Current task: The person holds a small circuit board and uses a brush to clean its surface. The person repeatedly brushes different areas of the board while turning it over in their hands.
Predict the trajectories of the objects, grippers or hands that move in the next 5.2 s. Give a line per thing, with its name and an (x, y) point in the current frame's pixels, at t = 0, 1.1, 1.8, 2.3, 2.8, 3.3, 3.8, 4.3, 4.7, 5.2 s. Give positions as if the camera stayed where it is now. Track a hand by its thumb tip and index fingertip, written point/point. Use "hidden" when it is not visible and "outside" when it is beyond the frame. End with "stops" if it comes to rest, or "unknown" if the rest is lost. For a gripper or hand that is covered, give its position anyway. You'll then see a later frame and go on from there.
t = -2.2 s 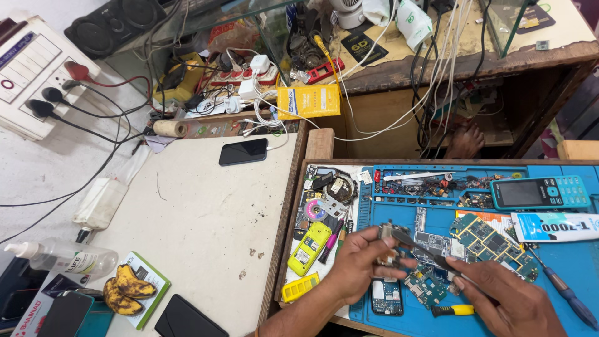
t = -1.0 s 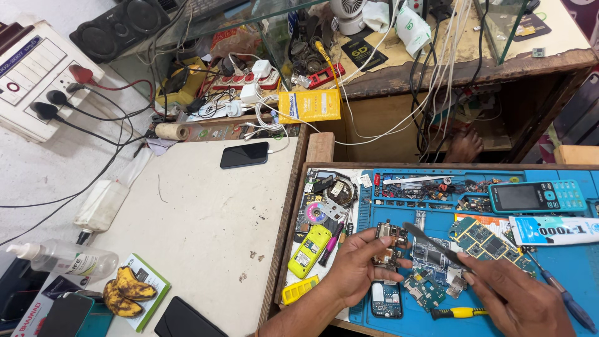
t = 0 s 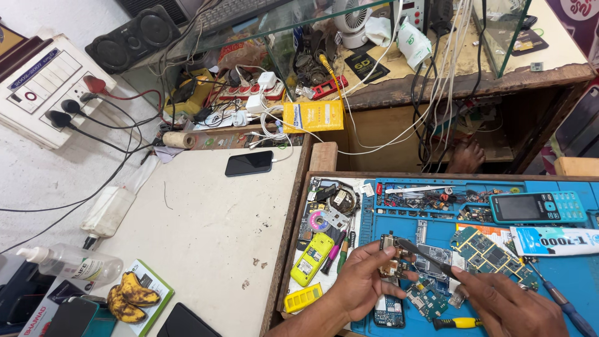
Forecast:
left hand: (390, 247)/(405, 250) (396, 252)/(408, 251) (383, 243)/(396, 246) (390, 247)/(403, 248) (384, 243)/(398, 246) (381, 240)/(398, 240) stops
right hand: (468, 303)/(457, 276) (456, 300)/(451, 275) (466, 296)/(464, 269) (455, 301)/(454, 272) (458, 300)/(455, 273) (464, 300)/(461, 272) (462, 297)/(465, 272) (453, 296)/(452, 265) (459, 291)/(458, 265) (458, 290)/(458, 263)

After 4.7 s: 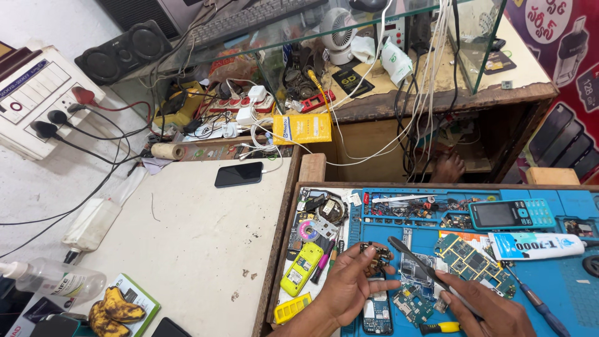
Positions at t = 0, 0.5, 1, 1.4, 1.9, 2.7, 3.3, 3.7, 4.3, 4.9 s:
small circuit board with copper shielding: (376, 259) (379, 262) (376, 259) (376, 261) (378, 267) (373, 261) (387, 277) (381, 268) (382, 268) (388, 275)
left hand: (370, 248)/(384, 250) (371, 250)/(387, 249) (367, 246)/(380, 250) (365, 244)/(380, 251) (373, 250)/(390, 260) (365, 244)/(383, 253) (378, 257)/(395, 266) (373, 250)/(389, 260) (377, 253)/(393, 254) (382, 260)/(396, 253)
right hand: (443, 297)/(442, 271) (443, 296)/(442, 270) (445, 297)/(442, 270) (445, 299)/(443, 270) (443, 309)/(430, 278) (448, 302)/(439, 278) (441, 307)/(430, 277) (444, 308)/(435, 278) (450, 294)/(450, 270) (448, 307)/(435, 278)

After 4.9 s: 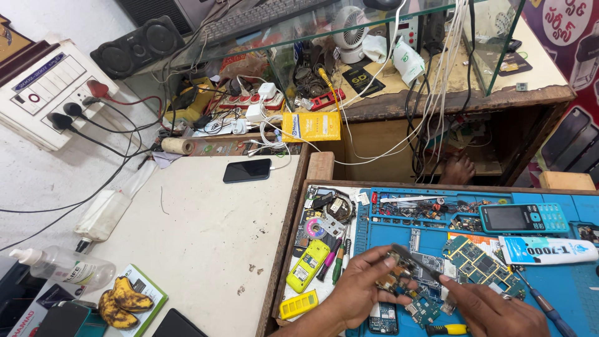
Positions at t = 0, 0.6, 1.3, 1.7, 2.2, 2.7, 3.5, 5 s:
small circuit board with copper shielding: (397, 273) (382, 262) (386, 265) (388, 263) (393, 271) (385, 263) (386, 262) (375, 253)
left hand: (391, 258)/(405, 251) (378, 248)/(389, 238) (380, 252)/(393, 241) (382, 250)/(395, 240) (386, 257)/(397, 246) (381, 250)/(392, 239) (381, 250)/(391, 239) (369, 241)/(377, 230)

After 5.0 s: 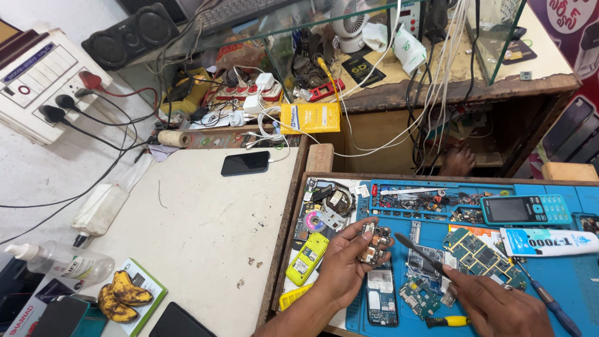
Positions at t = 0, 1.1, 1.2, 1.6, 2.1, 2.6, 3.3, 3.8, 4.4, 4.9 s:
small circuit board with copper shielding: (374, 244) (376, 244) (376, 243) (372, 239) (383, 254) (384, 252) (379, 266) (375, 271) (382, 281) (381, 279)
dark gray and white toothbrush: (437, 266) (434, 270) (429, 272) (423, 281) (439, 272) (451, 260) (435, 273) (440, 280) (442, 283) (443, 287)
left hand: (369, 232)/(377, 221) (371, 232)/(378, 218) (370, 232)/(377, 219) (367, 231)/(372, 216) (389, 262)/(387, 234) (376, 267)/(385, 266) (394, 268)/(388, 249) (391, 268)/(381, 255) (398, 283)/(388, 267) (396, 281)/(386, 268)
right hand: (454, 300)/(447, 267) (449, 298)/(446, 268) (445, 304)/(440, 272) (448, 309)/(434, 280) (455, 298)/(453, 272) (461, 289)/(466, 266) (449, 299)/(449, 272) (461, 306)/(453, 281) (463, 307)/(455, 284) (471, 313)/(463, 292)

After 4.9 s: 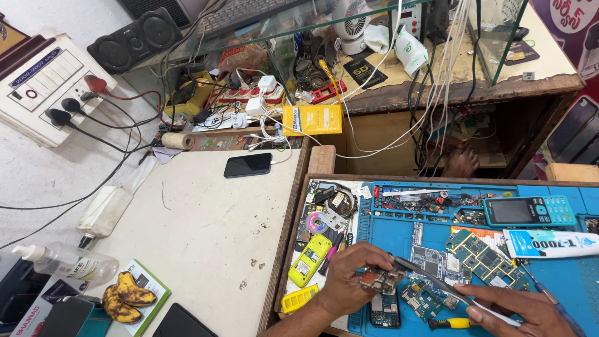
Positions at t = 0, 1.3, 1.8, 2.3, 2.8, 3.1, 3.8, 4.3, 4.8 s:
small circuit board with copper shielding: (382, 279) (382, 265) (387, 269) (385, 267) (372, 251) (379, 249) (420, 300) (424, 306) (450, 290)
dark gray and white toothbrush: (446, 287) (444, 287) (450, 289) (445, 288) (451, 286) (456, 257) (428, 269) (423, 271) (456, 247)
left hand: (397, 281)/(387, 268) (398, 275)/(388, 267) (400, 277)/(390, 269) (402, 278)/(390, 272) (391, 261)/(379, 255) (397, 265)/(388, 251) (427, 318)/(422, 315) (429, 327)/(414, 325) outside/(411, 316)
right hand: (475, 314)/(466, 292) (475, 311)/(465, 290) (483, 313)/(473, 295) (479, 309)/(468, 292) (491, 311)/(480, 291) (489, 289)/(483, 268) (450, 306)/(447, 295) (446, 308)/(446, 301) (478, 292)/(475, 284)

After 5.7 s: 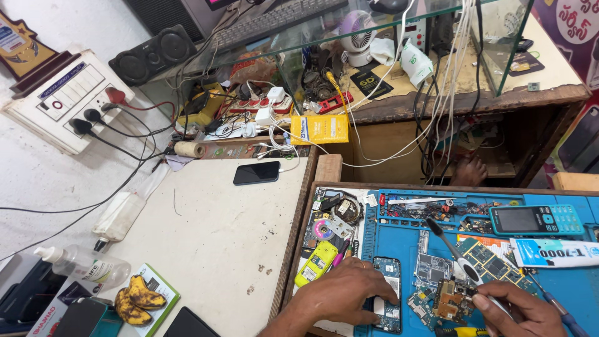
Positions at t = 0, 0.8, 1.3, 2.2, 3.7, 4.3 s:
small circuit board with copper shielding: (456, 301) (449, 295) (445, 310) (428, 298) (399, 268) (383, 259)
dark gray and white toothbrush: (460, 259) (455, 257) (447, 266) (444, 270) (437, 277) (433, 278)
opened black smartphone chassis: (387, 295) (382, 270) stops
left hand: (372, 323)/(393, 305) (441, 316)/(432, 268) (435, 320)/(439, 307) (416, 288)/(424, 289) (401, 267)/(405, 259) (379, 249)/(391, 253)
right hand: (479, 299)/(481, 294) (473, 298)/(472, 290) (467, 304)/(467, 300) (465, 303)/(462, 301) (454, 309)/(449, 288) (454, 312)/(447, 279)

